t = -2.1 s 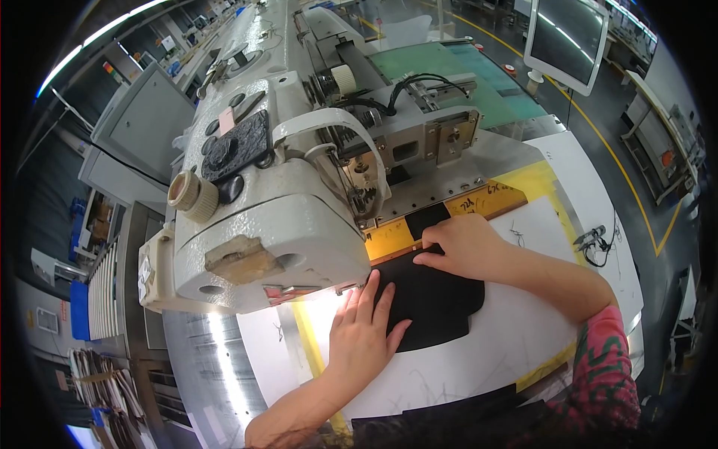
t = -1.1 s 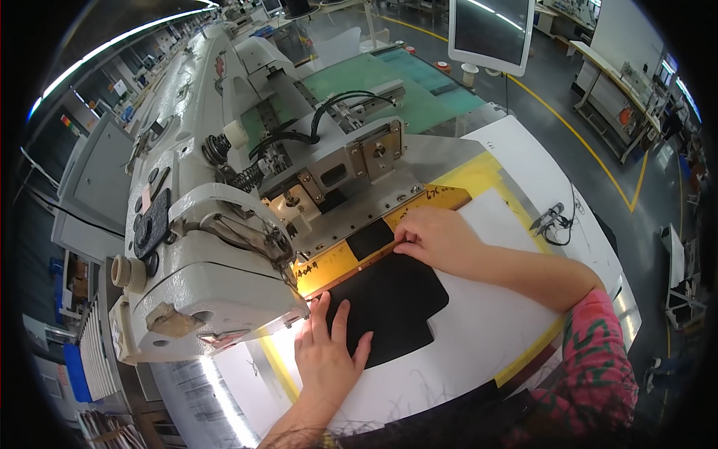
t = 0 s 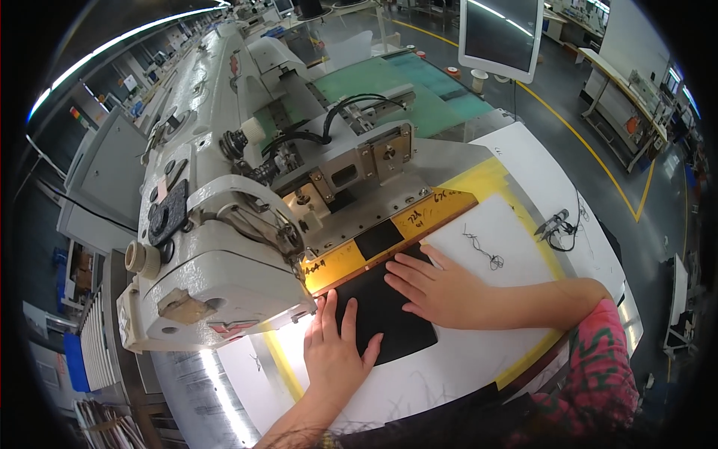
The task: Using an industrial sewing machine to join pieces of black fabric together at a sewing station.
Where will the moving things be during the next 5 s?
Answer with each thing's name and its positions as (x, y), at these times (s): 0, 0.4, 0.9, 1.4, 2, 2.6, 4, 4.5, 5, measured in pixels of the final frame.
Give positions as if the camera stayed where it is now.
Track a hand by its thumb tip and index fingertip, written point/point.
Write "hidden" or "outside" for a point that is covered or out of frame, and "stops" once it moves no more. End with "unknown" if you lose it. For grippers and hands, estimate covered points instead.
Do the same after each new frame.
left hand: (374, 338)/(351, 300) (379, 341)/(349, 305) (383, 338)/(351, 304) (381, 342)/(351, 305) (380, 342)/(348, 305) (376, 343)/(346, 307) (408, 325)/(385, 291) (428, 310)/(406, 275) (427, 310)/(406, 274)
right hand: (406, 308)/(393, 272) (402, 312)/(391, 275) (410, 305)/(399, 269) (410, 305)/(401, 269) (414, 303)/(403, 267) (411, 306)/(398, 267) (429, 301)/(416, 264) (430, 292)/(416, 264) (432, 290)/(416, 261)

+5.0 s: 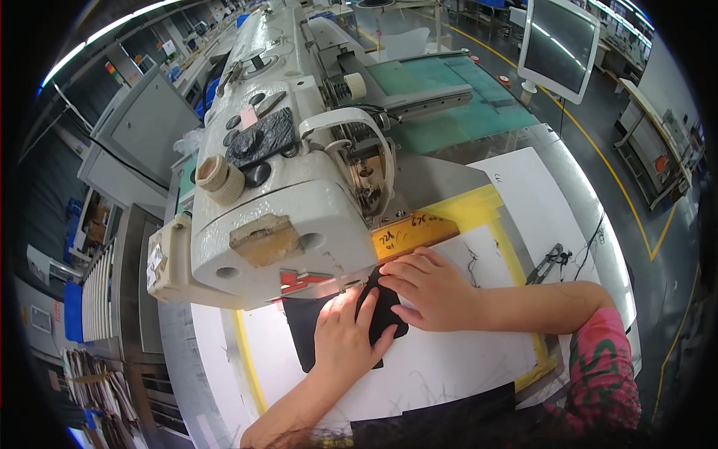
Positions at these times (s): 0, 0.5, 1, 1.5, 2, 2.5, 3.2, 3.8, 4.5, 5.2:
black fabric piece: (348, 320) (346, 322) (345, 325) (341, 328) (356, 304) (355, 315) (626, 383) hidden hidden hidden
black fabric piece: hidden hidden hidden hidden hidden hidden (535, 388) (536, 386) (535, 384) (428, 366)
black fabric piece: hidden hidden (432, 431) (411, 436) (392, 440) (373, 443) (373, 414) (357, 424) (368, 428) (332, 425)
black fabric piece: (462, 407) (462, 407) (462, 407) (462, 407) (462, 407) outside (417, 428) (420, 436) (409, 423) (392, 412)
left hand: (390, 328)/(374, 290) (389, 329)/(373, 291) (389, 327)/(373, 291) (451, 418)/(451, 387) (386, 435)/(391, 421) (372, 418)/(378, 406) (370, 374)/(379, 356) (347, 380)/(356, 356) (359, 408)/(365, 380) (330, 366)/(352, 342)
right hand: (397, 310)/(387, 280) (397, 310)/(387, 283) (403, 306)/(399, 294) (389, 358)/(365, 340) (370, 337)/(357, 322) (408, 351)/(388, 330) (642, 383)/(645, 375) (520, 393)/(532, 381) (526, 384)/(534, 368) (433, 373)/(417, 349)

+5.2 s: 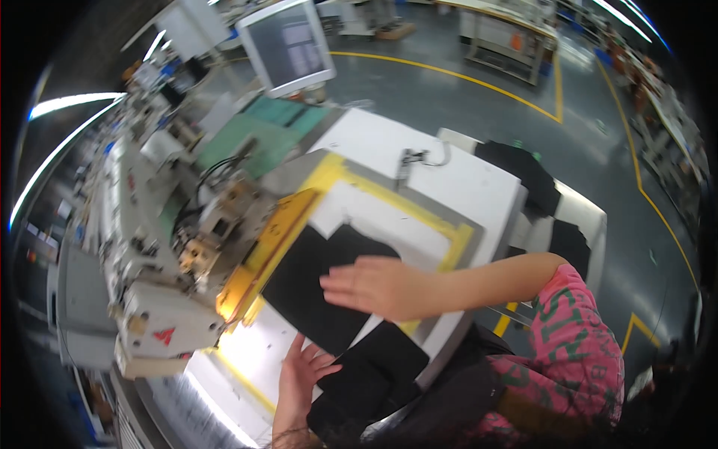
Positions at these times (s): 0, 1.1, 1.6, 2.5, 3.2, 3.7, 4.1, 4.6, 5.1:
black fabric piece: (328, 283) (256, 298) (251, 289) (246, 286) (246, 286) (244, 291) (246, 288) (248, 290) (233, 300)
black fabric piece: (353, 402) (353, 402) (353, 402) (353, 402) (353, 402) (353, 402) (353, 402) (353, 402) (372, 399)
left hand: (295, 349)/(310, 330) (318, 345)/(293, 318) (305, 327)/(271, 303) (305, 332)/(271, 305) (301, 332)/(270, 312) (302, 333)/(271, 313) (301, 333)/(271, 313) (303, 335)/(271, 313) (319, 378)/(302, 368)
right hand: (370, 303)/(337, 291) (308, 316)/(283, 287) (302, 315)/(280, 280) (309, 315)/(289, 279) (311, 311)/(292, 273) (314, 308)/(294, 271) (310, 308)/(293, 270) (313, 310)/(295, 273) (377, 378)/(351, 359)

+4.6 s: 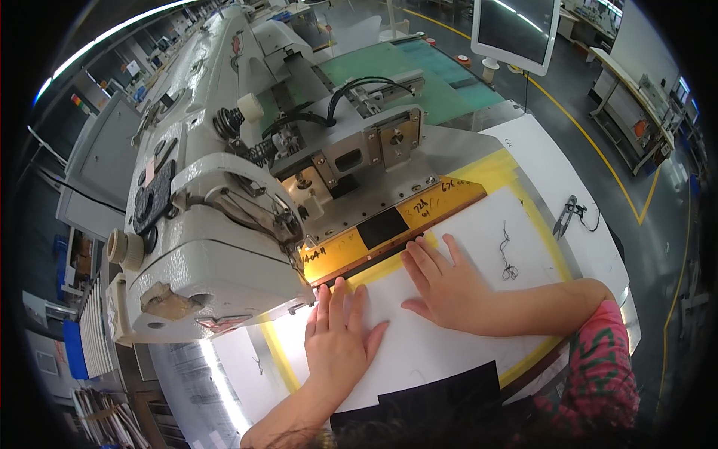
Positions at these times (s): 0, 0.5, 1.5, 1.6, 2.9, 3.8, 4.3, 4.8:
black fabric piece: (372, 264) (351, 273) (351, 273) (351, 273) hidden hidden hidden hidden
black fabric piece: (381, 422) (407, 420) (385, 307) (383, 303) (393, 292) (397, 293) (386, 297) (392, 295)
left hand: (379, 325)/(358, 287) (382, 387)/(367, 367) (354, 332)/(349, 312) (359, 331)/(354, 310) (368, 325)/(343, 288) stops
right hand: (406, 304)/(408, 254) (442, 408)/(428, 380) (391, 278)/(404, 268) (390, 274)/(404, 263) (421, 264)/(414, 257) (373, 311)/(353, 287) (418, 293)/(406, 255) (380, 327)/(368, 280)

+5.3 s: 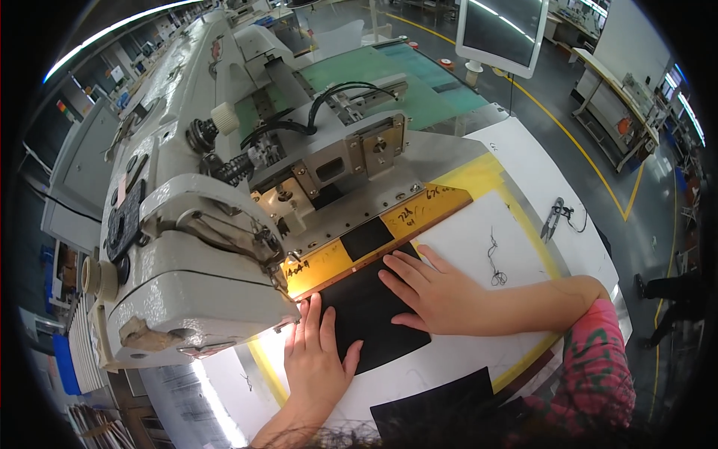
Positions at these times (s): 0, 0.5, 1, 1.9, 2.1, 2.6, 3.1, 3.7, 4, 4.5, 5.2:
black fabric piece: (376, 312) (374, 313) (376, 313) (373, 313) (375, 314) (373, 316) (357, 334) (362, 329) (364, 320) (365, 316) (368, 315)
left hand: (355, 344)/(329, 309) (357, 341)/(330, 309) (362, 342)/(334, 309) (358, 342)/(332, 308) (357, 341)/(330, 308) (354, 344)/(328, 311) (337, 356)/(308, 328) (337, 349)/(311, 321) (371, 335)/(350, 304) (394, 323)/(379, 285) (398, 319)/(381, 284)
right hand: (394, 321)/(388, 272) (398, 320)/(389, 271) (408, 312)/(398, 267) (404, 314)/(399, 263) (404, 315)/(397, 263) (403, 318)/(393, 267) (389, 333)/(375, 282) (397, 326)/(382, 277) (400, 325)/(385, 278) (414, 313)/(398, 269) (416, 305)/(400, 266)

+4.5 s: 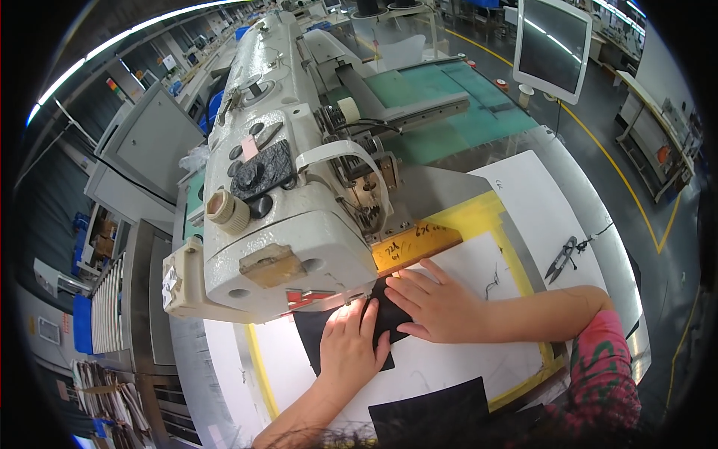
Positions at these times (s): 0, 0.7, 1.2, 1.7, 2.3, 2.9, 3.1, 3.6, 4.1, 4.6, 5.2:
black fabric piece: hidden hidden hidden hidden hidden hidden (379, 324) (628, 356) hidden hidden hidden
black fabric piece: (357, 324) (359, 324) (359, 326) (357, 327) (355, 324) (362, 309) (340, 324) (630, 352) hidden hidden hidden
black fabric piece: (430, 413) (430, 413) (430, 413) (430, 413) (441, 397) (387, 379) (379, 376) (355, 362) (352, 357) (361, 370) (386, 375)
left hand: (383, 335)/(374, 301) (386, 332)/(375, 300) (386, 333)/(376, 300) (387, 331)/(375, 298) (434, 414)/(424, 391) (374, 401)/(386, 379) (368, 394)/(379, 372) (380, 384)/(390, 365) (409, 389)/(423, 368) (396, 389)/(408, 371) (372, 379)/(372, 362)
right hand: (401, 330)/(393, 289) (403, 323)/(393, 287) (405, 322)/(395, 289) (407, 316)/(402, 297) (385, 363)/(359, 343) (373, 329)/(368, 321) (427, 327)/(418, 308) (659, 339)/(659, 336) (576, 406)/(578, 401) (518, 403)/(528, 384) (533, 399)/(539, 385)

